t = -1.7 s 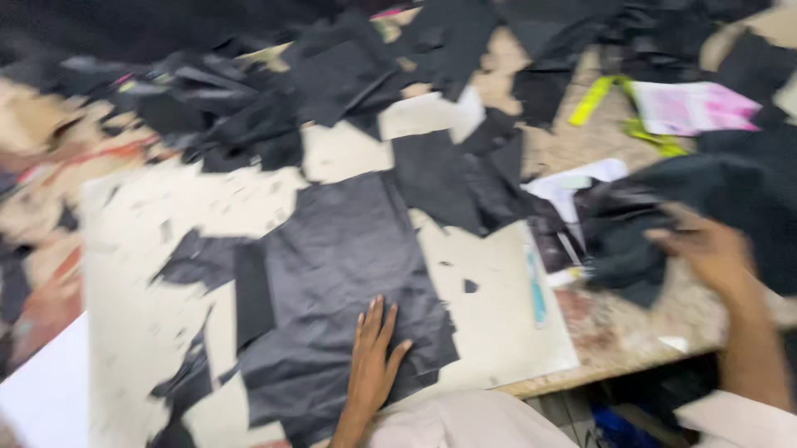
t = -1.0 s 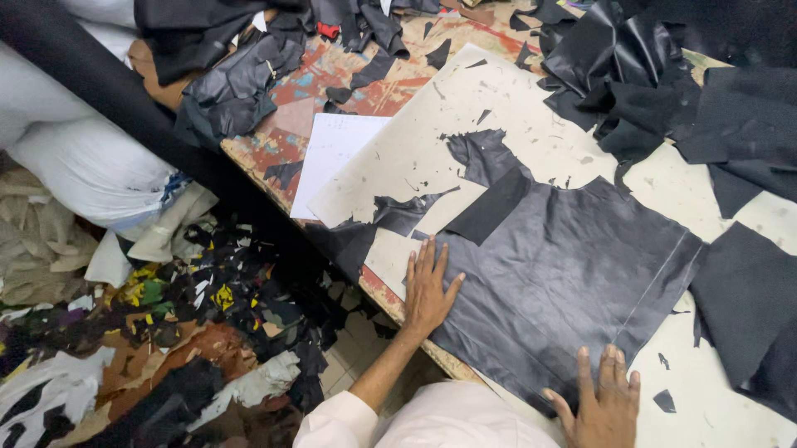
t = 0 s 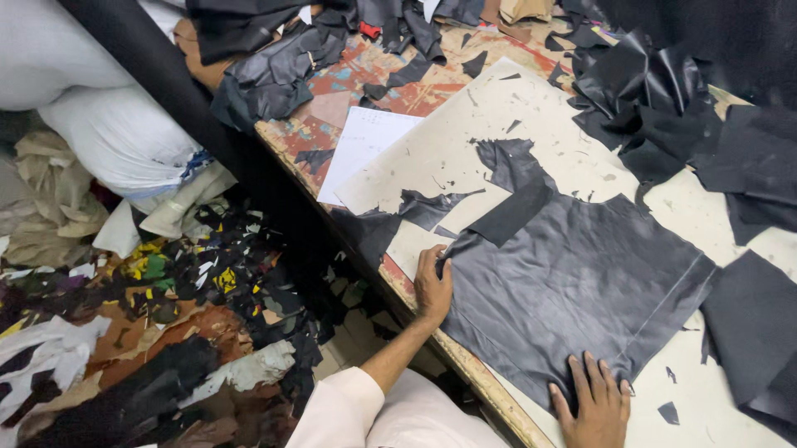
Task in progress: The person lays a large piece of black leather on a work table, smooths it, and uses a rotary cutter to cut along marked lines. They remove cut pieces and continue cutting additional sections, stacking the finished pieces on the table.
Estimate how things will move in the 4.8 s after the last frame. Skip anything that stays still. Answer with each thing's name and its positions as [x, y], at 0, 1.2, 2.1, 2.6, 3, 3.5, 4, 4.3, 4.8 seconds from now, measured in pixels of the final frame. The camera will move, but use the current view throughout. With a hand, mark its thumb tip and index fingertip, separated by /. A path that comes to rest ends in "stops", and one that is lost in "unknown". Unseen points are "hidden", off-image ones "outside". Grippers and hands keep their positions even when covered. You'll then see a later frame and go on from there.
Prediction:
large glossy black leather panel with chalk lines: [573, 286] [599, 281] [619, 240] [648, 272] stops
wide matte black leather panel: [663, 143] [663, 143] [689, 125] [542, 255] [515, 281] [546, 252] [534, 279] [552, 281] [557, 293]
left hand: [448, 262]/[442, 248] [462, 292]/[474, 273] [551, 276]/[551, 226] [530, 274]/[525, 239] [466, 247]/[458, 236] [521, 216]/[516, 182] [465, 306]/[428, 263] [466, 260]/[472, 238] [528, 332]/[536, 277]
right hand: [554, 387]/[574, 358] [607, 441]/[595, 386] [616, 167]/[639, 137] [601, 351]/[614, 355] [532, 386]/[521, 380] [522, 343]/[549, 306] [552, 362]/[589, 352] [650, 352]/[690, 339] [589, 351]/[603, 336]

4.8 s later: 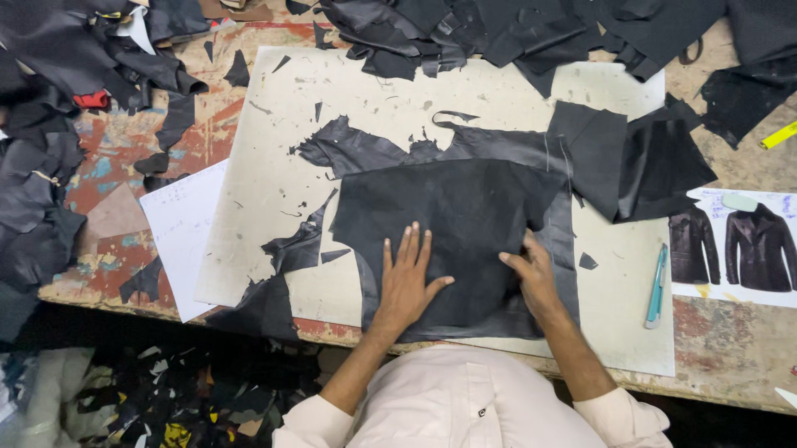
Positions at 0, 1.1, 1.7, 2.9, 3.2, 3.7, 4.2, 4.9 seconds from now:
large glossy black leather panel with chalk lines: [511, 149] [500, 158] [511, 152] outside hidden hidden hidden hidden
wide matte black leather panel: [446, 239] [447, 254] [481, 248] outside [774, 8] stops
glossy black leather strip with a ragged end: hidden hidden hidden [456, 285] [456, 285] [441, 277] [449, 286] [453, 268]
left hand: [451, 280]/[424, 231] [349, 224]/[327, 216] [406, 205]/[395, 198] [492, 386]/[448, 368] [514, 376]/[496, 355] [388, 270]/[354, 262] [360, 257]/[352, 255] [452, 239]/[408, 225]
right hand: [501, 258]/[503, 237] [544, 282]/[568, 270] [543, 279]/[569, 260] outside [695, 90]/[695, 66] [564, 298]/[561, 266] [512, 285]/[520, 269] [556, 299]/[551, 282]

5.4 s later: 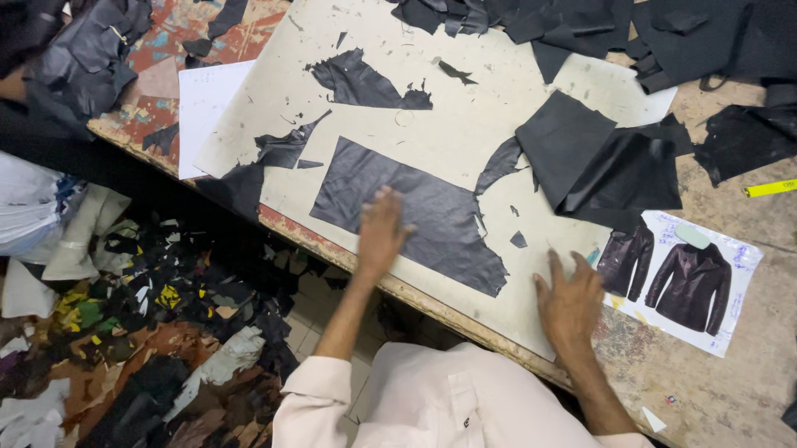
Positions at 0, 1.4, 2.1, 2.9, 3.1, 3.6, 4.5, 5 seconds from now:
glossy black leather strip with a ragged end: [408, 214] [392, 211] stops
teal cutter: [592, 259] [580, 261] [459, 228] [568, 170] [625, 155] [267, 145] [348, 225] [316, 206]
long matte black leather piece with a curved end: [583, 159] [583, 159] [583, 159] [581, 160] [618, 139] [325, 145] [295, 168] [269, 141]
left hand: [419, 227]/[396, 187] [336, 178]/[334, 148] [326, 178]/[326, 158] [321, 206]/[324, 196] [317, 200]/[320, 188] [331, 170]/[345, 104] [283, 126]/[283, 114] [249, 96]/[254, 78]
right hand: [537, 282]/[552, 258] [583, 269]/[594, 264] [487, 245]/[499, 240] [563, 177]/[596, 181] [666, 125]/[675, 128] [318, 175]/[344, 142] [382, 247]/[379, 224] [361, 231]/[350, 198]

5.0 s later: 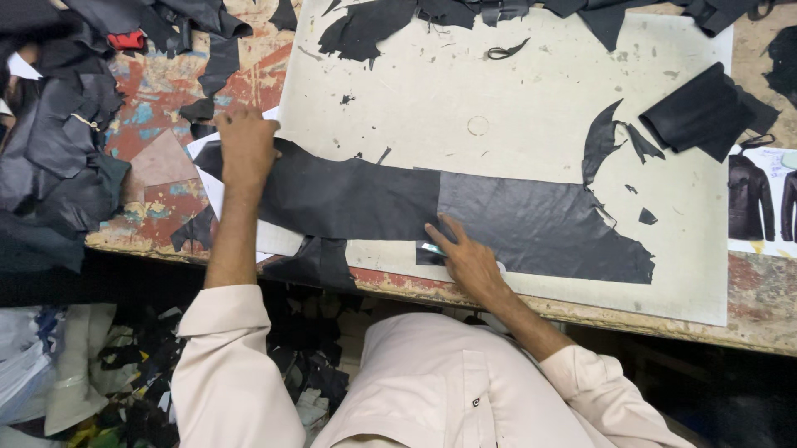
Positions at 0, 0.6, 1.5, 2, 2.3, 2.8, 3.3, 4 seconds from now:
teal cutter: [433, 249] [410, 269] [497, 308] [498, 314] [506, 299] [547, 292] [664, 248] hidden
long matte black leather piece with a curved end: [330, 193] [311, 211] [317, 208] [316, 206] [312, 202] [311, 166] [371, 158] [371, 158]
left hand: [278, 148]/[278, 127] [400, 241]/[382, 197] [413, 251]/[398, 198] [414, 248]/[400, 196] [407, 234]/[395, 185] [399, 175]/[384, 132] [600, 345]/[619, 288] [607, 315]/[611, 305]
right hand: [454, 257]/[433, 226] [421, 273]/[409, 249] [490, 312]/[493, 294] [491, 318]/[495, 300] [512, 306]/[510, 291] [544, 300]/[548, 283] [647, 241]/[640, 230] outside

